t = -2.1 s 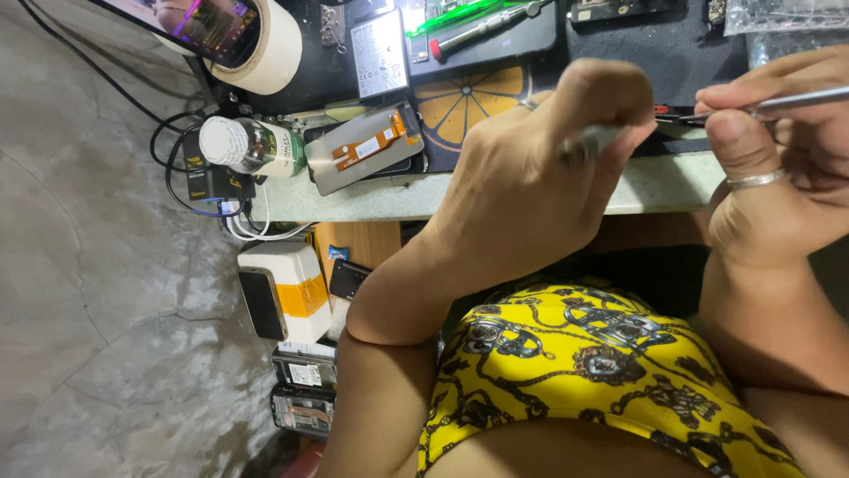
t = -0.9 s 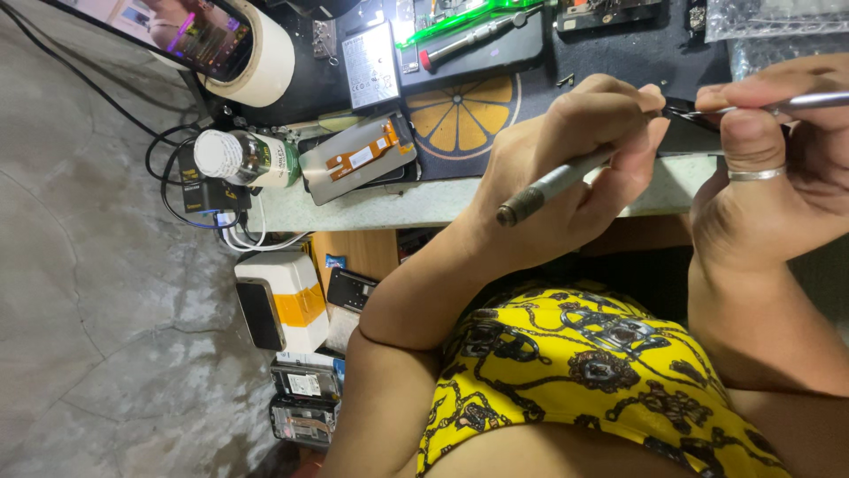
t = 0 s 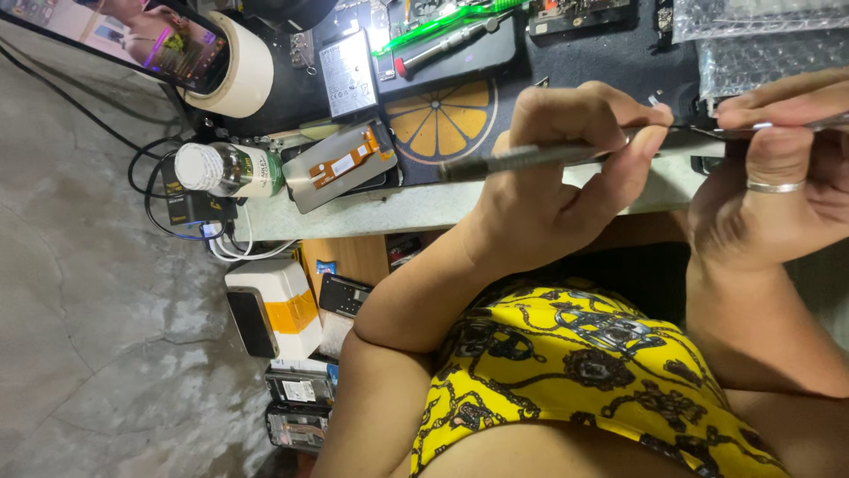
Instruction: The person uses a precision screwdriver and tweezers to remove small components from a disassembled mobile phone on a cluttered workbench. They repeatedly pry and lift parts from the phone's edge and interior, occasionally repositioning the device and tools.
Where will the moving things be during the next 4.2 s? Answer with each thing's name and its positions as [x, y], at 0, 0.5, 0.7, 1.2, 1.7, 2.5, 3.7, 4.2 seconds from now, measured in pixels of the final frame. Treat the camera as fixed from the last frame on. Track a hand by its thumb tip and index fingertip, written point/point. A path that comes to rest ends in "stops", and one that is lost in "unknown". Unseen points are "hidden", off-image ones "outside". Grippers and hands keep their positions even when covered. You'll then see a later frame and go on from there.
black disassembled smartphone: [686, 135] [717, 128] [728, 124] [715, 128] [689, 133] [700, 133] [776, 101] [778, 105]
ribbed metal precision knife: [550, 155] [567, 162] [575, 164] [561, 153] [530, 154] [555, 189] [651, 180] [657, 196]
thin flat metal pry tool: [809, 123] [825, 121] [818, 121] [827, 131] [820, 143] [829, 137] outside outside
left hand: [650, 148]/[604, 124] [670, 147]/[622, 127] [680, 150]/[630, 128] [670, 138]/[619, 117] [643, 139]/[588, 121] [666, 161]/[610, 142] [751, 154]/[706, 137] [761, 158]/[705, 160]
right hand: [749, 127]/[757, 118] [777, 136]/[782, 123] [783, 140]/[784, 124] [792, 142]/[790, 120] [788, 149]/[790, 124] [749, 135]/[760, 131] outside/[840, 96] outside/[845, 98]

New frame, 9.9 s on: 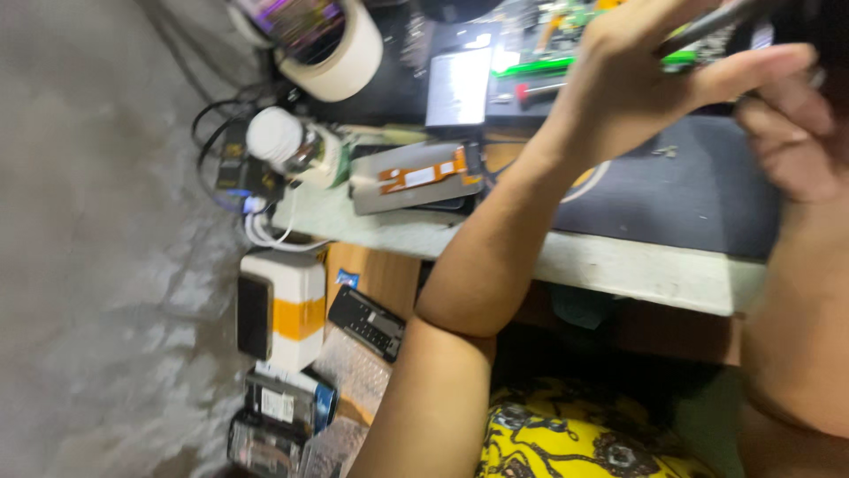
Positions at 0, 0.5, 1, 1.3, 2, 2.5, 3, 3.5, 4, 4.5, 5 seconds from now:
black disassembled smartphone: [789, 24] outside outside outside outside outside outside outside outside outside outside
ribbed metal precision knife: [710, 23] [784, 91] [815, 135] [818, 134] [644, 94] [739, 106] [731, 114] [707, 116] [691, 122] [688, 126] [667, 105]
left hand: [773, 65]/[735, 17] [782, 49]/outside [788, 51]/outside [784, 43]/outside [831, 36]/outside outside outside [848, 56]/outside [828, 59]/[828, 43] [834, 51]/[838, 35] [821, 47]/[840, 18]
right hand: outside/[818, 66] outside outside outside outside outside outside outside outside outside outside

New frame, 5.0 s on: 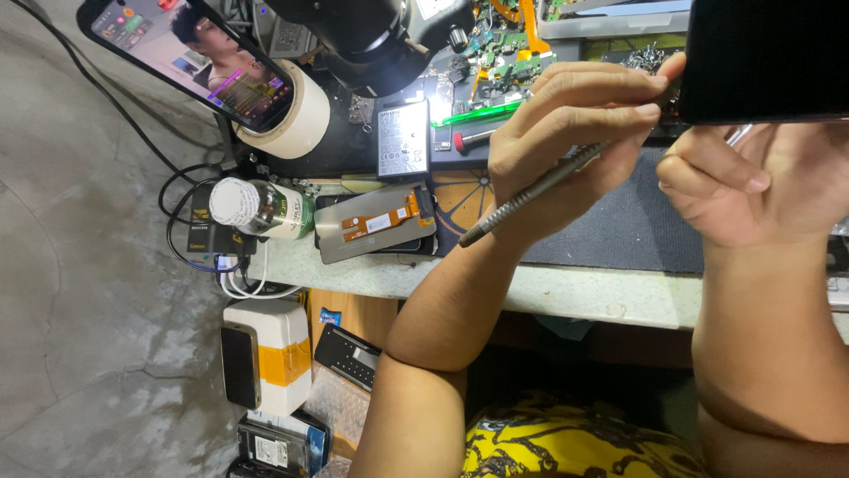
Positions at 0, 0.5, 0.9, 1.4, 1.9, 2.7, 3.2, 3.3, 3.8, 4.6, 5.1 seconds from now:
black disassembled smartphone: [767, 57] [764, 62] [758, 67] [738, 80] [628, 125] [595, 228] [591, 228] [587, 229] [554, 263] [577, 280] [560, 212]
ribbed metal precision knife: [544, 185] [536, 113] [544, 104] [521, 100] [468, 236] [478, 261] [455, 254] [462, 259] [450, 307] [498, 338] [485, 248]
thin flat metal pry tool: [738, 134] [734, 133] [748, 129] [763, 125] [776, 121] [701, 205] [720, 238] [731, 217] [639, 229] [675, 238] [633, 214]
left hand: [653, 128]/[650, 116] [613, 93]/[605, 86] [606, 86]/[608, 88] [605, 100]/[585, 94] [560, 188]/[536, 187] [512, 239]/[511, 231] [509, 236]/[503, 226] [510, 237]/[500, 230] [505, 251]/[497, 241] [517, 306]/[517, 290] [512, 202]/[511, 174]
right hand: outside/[698, 85] outside/[684, 57] outside/[674, 60] [794, 123]/[732, 36] [715, 108]/[719, 120] [663, 231]/[663, 209] [731, 216]/[692, 221] [746, 213]/[707, 217] [604, 209]/[597, 208] [642, 230]/[636, 231] [612, 214]/[612, 207]

